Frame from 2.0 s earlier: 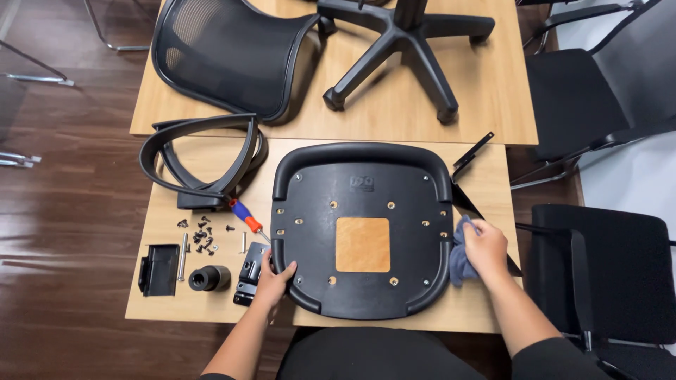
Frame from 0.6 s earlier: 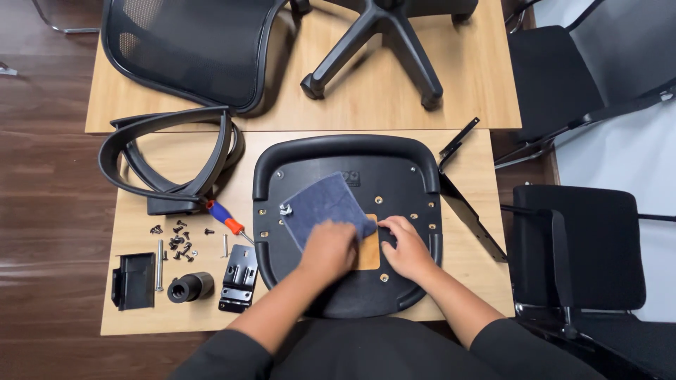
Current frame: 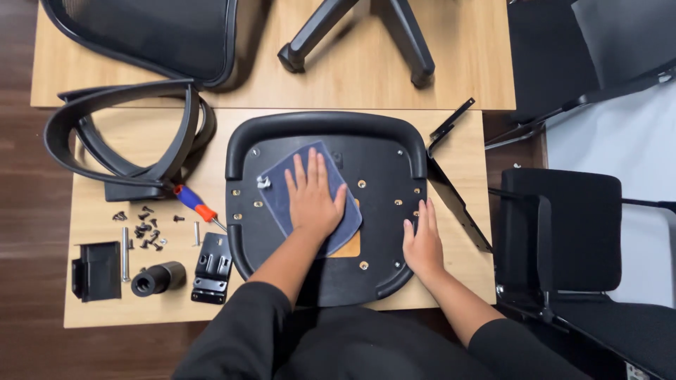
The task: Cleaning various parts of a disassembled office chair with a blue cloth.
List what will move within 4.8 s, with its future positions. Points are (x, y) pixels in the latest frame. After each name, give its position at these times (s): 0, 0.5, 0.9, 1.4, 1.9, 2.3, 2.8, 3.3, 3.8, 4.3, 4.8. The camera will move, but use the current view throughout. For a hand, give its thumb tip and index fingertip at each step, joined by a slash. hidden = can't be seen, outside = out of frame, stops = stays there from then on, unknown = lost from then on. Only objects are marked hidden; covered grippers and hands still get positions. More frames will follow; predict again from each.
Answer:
blue cloth: (309, 198) (324, 204) (316, 201) (305, 177) (319, 186) (332, 175) (328, 168) (367, 207) (352, 187) (354, 212) (352, 232)
left hand: (342, 187)/(316, 157) (317, 199)/(309, 170) (308, 180)/(296, 153) (315, 187)/(317, 155) (328, 199)/(309, 164) (349, 202)/(335, 161) (343, 207)/(344, 196) (350, 167)/(358, 170) (332, 192)/(334, 157) (296, 194)/(295, 202) (327, 216)/(330, 193)
right hand: (408, 222)/(423, 202) (379, 225)/(386, 199) (347, 210)/(362, 203) (316, 203)/(326, 173) (331, 221)/(340, 183) (354, 207)/(363, 175) (371, 210)/(362, 186) (387, 178)/(368, 170) (376, 183)/(364, 167) (405, 189)/(398, 188) (365, 221)/(367, 192)

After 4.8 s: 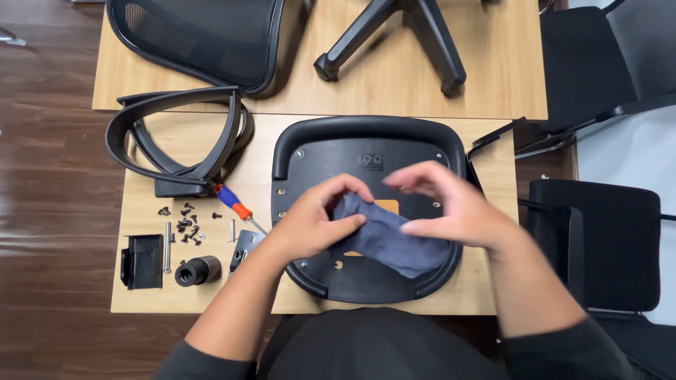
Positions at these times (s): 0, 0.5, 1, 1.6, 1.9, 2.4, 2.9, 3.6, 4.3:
blue cloth: (387, 236) (329, 155) (336, 172) (321, 190) (297, 217) (311, 244) (351, 229) (350, 223) (347, 267)
left hand: (362, 220)/(365, 198) (283, 207)/(266, 199) (277, 205)/(275, 193) (273, 201)/(276, 191) (261, 194)/(284, 194) (279, 202)/(276, 194) (278, 202)/(274, 191) stops
right hand: (402, 226)/(404, 198) (319, 173)/(322, 155) (326, 196)/(316, 164) (306, 211)/(304, 183) (280, 241)/(273, 215) (299, 273)/(291, 250) (336, 252)/(336, 224) (339, 255)/(329, 225) (343, 306)/(323, 278)

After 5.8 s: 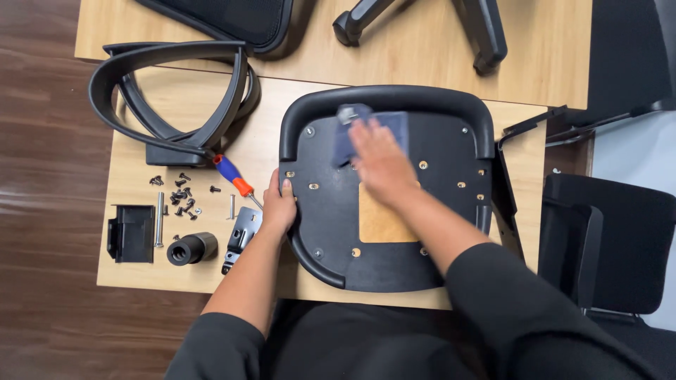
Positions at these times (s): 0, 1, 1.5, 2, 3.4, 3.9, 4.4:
blue cloth: (371, 137) (459, 145) (352, 132) (354, 136) (315, 106) (451, 111) (405, 100)
right hand: (351, 164)/(350, 131) (438, 158)/(454, 136) (333, 145)/(345, 115) (335, 151)/(342, 120) (308, 111)/(311, 92) (460, 105)/(469, 95) (305, 114)/(314, 83)

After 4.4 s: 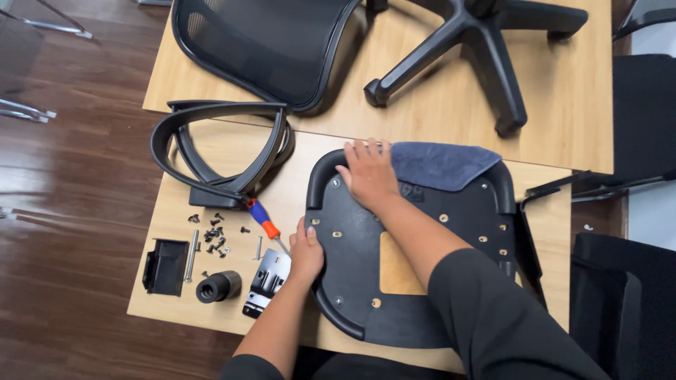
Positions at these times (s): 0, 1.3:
blue cloth: (433, 166) (391, 163)
right hand: (340, 169)/(351, 142) (400, 162)/(403, 144)

